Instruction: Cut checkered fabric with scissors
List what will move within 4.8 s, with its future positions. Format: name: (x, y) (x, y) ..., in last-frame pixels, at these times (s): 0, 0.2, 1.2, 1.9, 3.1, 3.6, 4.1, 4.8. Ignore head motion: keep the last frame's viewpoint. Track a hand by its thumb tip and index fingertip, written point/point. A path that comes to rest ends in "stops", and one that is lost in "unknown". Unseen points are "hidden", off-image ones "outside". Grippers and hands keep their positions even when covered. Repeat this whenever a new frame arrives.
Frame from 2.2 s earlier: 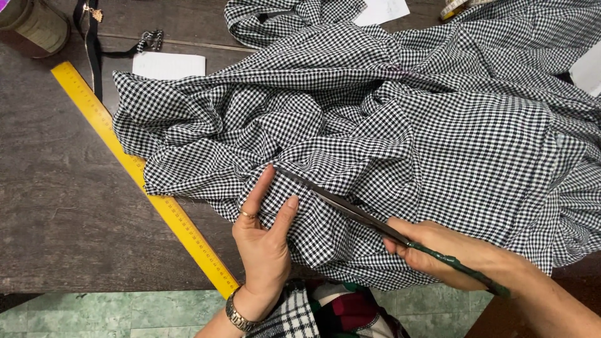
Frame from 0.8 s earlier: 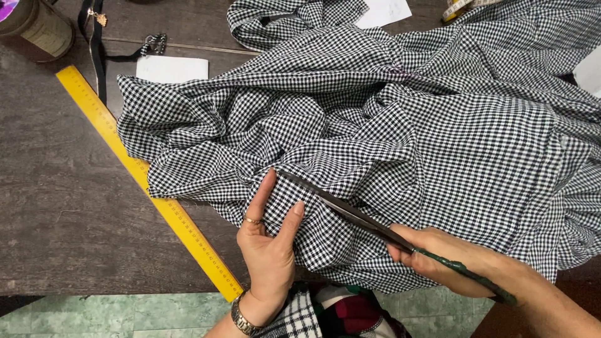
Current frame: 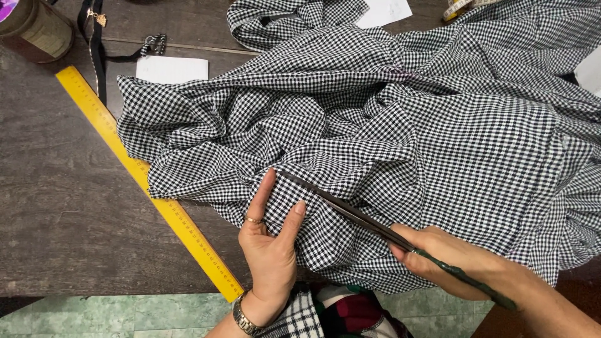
large green-handled scissors: (394, 238) (394, 239) (395, 239) (397, 229) (455, 195) (456, 161) (405, 153) (382, 195)
large black-and-white checkered fabric: (378, 158) (378, 158) (378, 159) (376, 159) (391, 165) (394, 153) (410, 152) (431, 166)
left hand: (300, 205)/(270, 173) (300, 206)/(270, 174) (301, 206)/(271, 175) (281, 208)/(268, 177) (134, 19)/(139, 12) (222, 126)/(208, 117) (233, 161)/(245, 168) (291, 248)/(266, 240)
right hand: (399, 255)/(400, 264) (400, 256)/(401, 265) (399, 259)/(404, 264) (395, 257)/(410, 263) (414, 234)/(422, 232) (417, 194)/(424, 190) (383, 193)/(389, 184) (381, 233)/(379, 225)

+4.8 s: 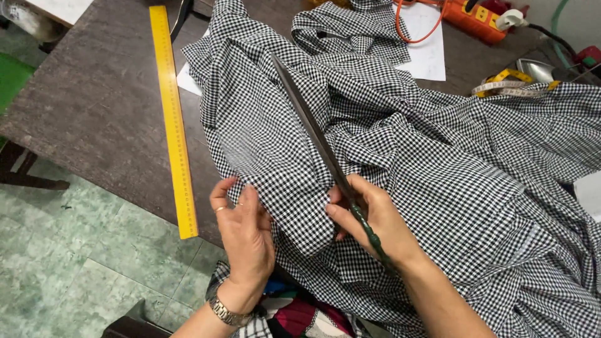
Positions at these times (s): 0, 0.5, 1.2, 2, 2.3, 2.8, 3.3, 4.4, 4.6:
large green-handled scissors: (341, 180) (357, 176) (402, 212) (411, 258) (395, 244) (374, 224) (375, 225) stops
large black-and-white checkered fabric: (390, 174) (385, 176) (379, 170) (376, 164) (374, 160) (371, 158) stops
left hand: (250, 192)/(234, 180) (307, 189)/(309, 161) (304, 172)/(299, 146) (303, 169)/(293, 138) (305, 171)/(295, 140) (305, 173)/(291, 136) (307, 173)/(293, 135) (310, 167)/(292, 133) (310, 168)/(291, 133)
right hand: (326, 210)/(328, 204) (351, 205)/(354, 196) (413, 242)/(401, 246) (416, 279)/(402, 282) (395, 258)/(383, 266) (380, 244)/(374, 255) (378, 247)/(377, 255) (381, 247)/(385, 258) (382, 247)/(385, 259)

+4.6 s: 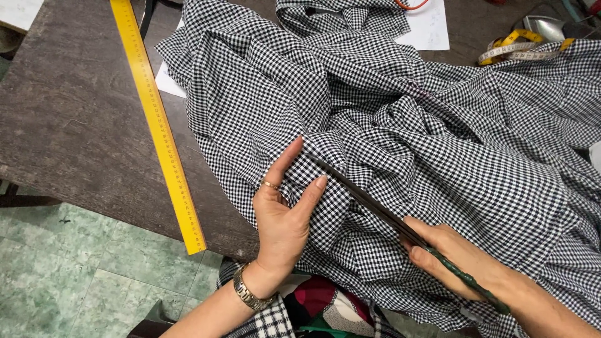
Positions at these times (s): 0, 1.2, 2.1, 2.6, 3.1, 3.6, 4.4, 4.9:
large green-handled scissors: (401, 227) (404, 230) (372, 215) (372, 214) (373, 215) (372, 214) (366, 223) (363, 221)
large black-and-white checkered fabric: (392, 160) (390, 160) (379, 158) (376, 156) (376, 154) (375, 154) (368, 155) (365, 157)
left hand: (324, 179)/(298, 141) (304, 172)/(292, 139) (298, 180)/(255, 140) (299, 181)/(256, 142) (298, 182)/(256, 144) (288, 179)/(256, 142) (235, 163)/(225, 135) (234, 161)/(211, 128)
right hand: (410, 252)/(410, 260) (414, 253)/(405, 260) (379, 235)/(378, 247) (375, 237)/(377, 246) (373, 233)/(378, 247) (371, 229)/(380, 247) (373, 239)/(358, 243) (373, 240)/(355, 231)

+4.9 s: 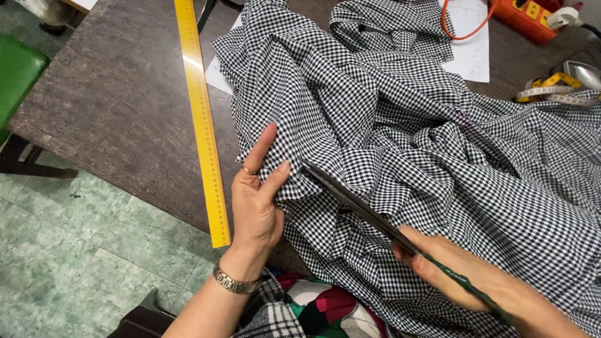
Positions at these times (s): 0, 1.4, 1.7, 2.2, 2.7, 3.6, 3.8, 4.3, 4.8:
left hand: (290, 164)/(270, 129) (338, 185)/(301, 140) (339, 185)/(302, 141) (337, 187)/(299, 142) (336, 190)/(299, 144) (309, 176)/(291, 143) (308, 183)/(263, 129) (282, 168)/(268, 145) (279, 166)/(257, 134)
right hand: (410, 259)/(389, 247) (417, 255)/(392, 259) (415, 254)/(398, 263) (413, 254)/(406, 266) (409, 254)/(408, 266) (410, 256)/(412, 268) (408, 262)/(410, 272) (398, 262)/(405, 271) (395, 264)/(401, 271)

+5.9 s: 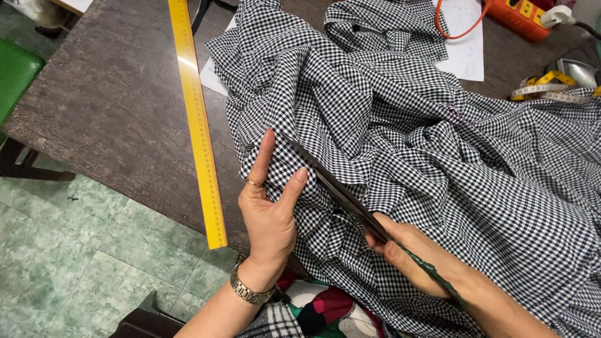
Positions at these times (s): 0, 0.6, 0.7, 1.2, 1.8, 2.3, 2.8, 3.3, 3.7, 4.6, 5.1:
large green-handled scissors: (374, 225) (378, 226) (379, 226) (383, 228) (386, 229) (386, 227) (386, 225) (377, 218) (368, 200) (374, 196) (376, 198)
left hand: (303, 171)/(269, 134) (310, 175)/(274, 138) (311, 175)/(275, 139) (313, 177)/(278, 139) (313, 177)/(278, 140) (229, 168)/(242, 154) (276, 151)/(267, 125) (295, 156)/(275, 126) (297, 155)/(276, 126) (302, 152)/(276, 124) (303, 153)/(275, 123)
right hand: (385, 244)/(372, 253) (389, 247)/(379, 259) (389, 248)/(380, 259) (393, 250)/(388, 261) (391, 247)/(392, 259) (388, 247)/(391, 258) (388, 246)/(395, 257) (392, 237)/(374, 248) (377, 216)/(372, 232) (381, 218)/(383, 230) (378, 217)/(384, 231)

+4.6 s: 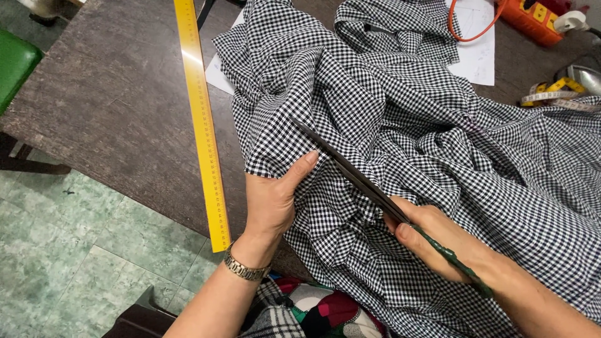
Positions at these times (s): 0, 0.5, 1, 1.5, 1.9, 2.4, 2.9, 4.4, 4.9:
left hand: (314, 157)/(287, 127) (315, 158)/(286, 125) (315, 158)/(285, 126) (304, 154)/(295, 133) (291, 138)/(278, 117) (298, 150)/(272, 117) (302, 152)/(273, 119) (302, 154)/(275, 122) (303, 157)/(272, 121)
right hand: (396, 228)/(394, 239) (390, 226)/(395, 239) (392, 227)/(398, 240) (384, 217)/(385, 232) (390, 224)/(388, 235) (402, 226)/(392, 238) (397, 216)/(387, 230) (391, 214)/(394, 230) (397, 216)/(388, 230)

